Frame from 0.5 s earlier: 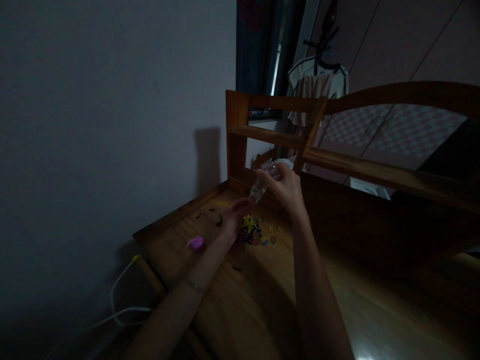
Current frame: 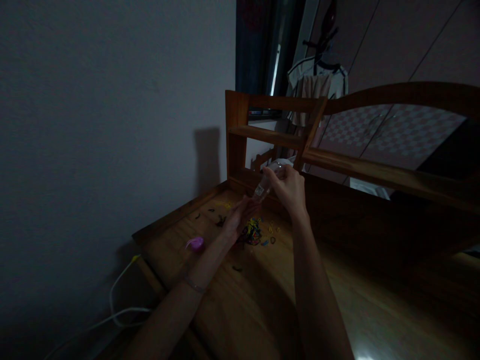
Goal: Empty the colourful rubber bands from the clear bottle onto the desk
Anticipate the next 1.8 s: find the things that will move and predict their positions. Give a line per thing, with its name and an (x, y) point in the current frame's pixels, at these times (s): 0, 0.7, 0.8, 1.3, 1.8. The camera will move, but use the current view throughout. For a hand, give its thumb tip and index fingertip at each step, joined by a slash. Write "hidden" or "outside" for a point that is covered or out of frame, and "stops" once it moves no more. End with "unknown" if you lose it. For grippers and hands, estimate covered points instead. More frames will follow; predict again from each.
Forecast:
clear plastic bottle: (271, 176) (281, 165) (280, 163) (288, 168) (281, 200)
purple bottle cap: (197, 243) (197, 243) (197, 243) (197, 243) (243, 232)
right hand: (267, 168)/(275, 175) (277, 164)/(288, 160) (281, 165)/(292, 160) (291, 169)/(294, 164) (298, 204)/(286, 188)

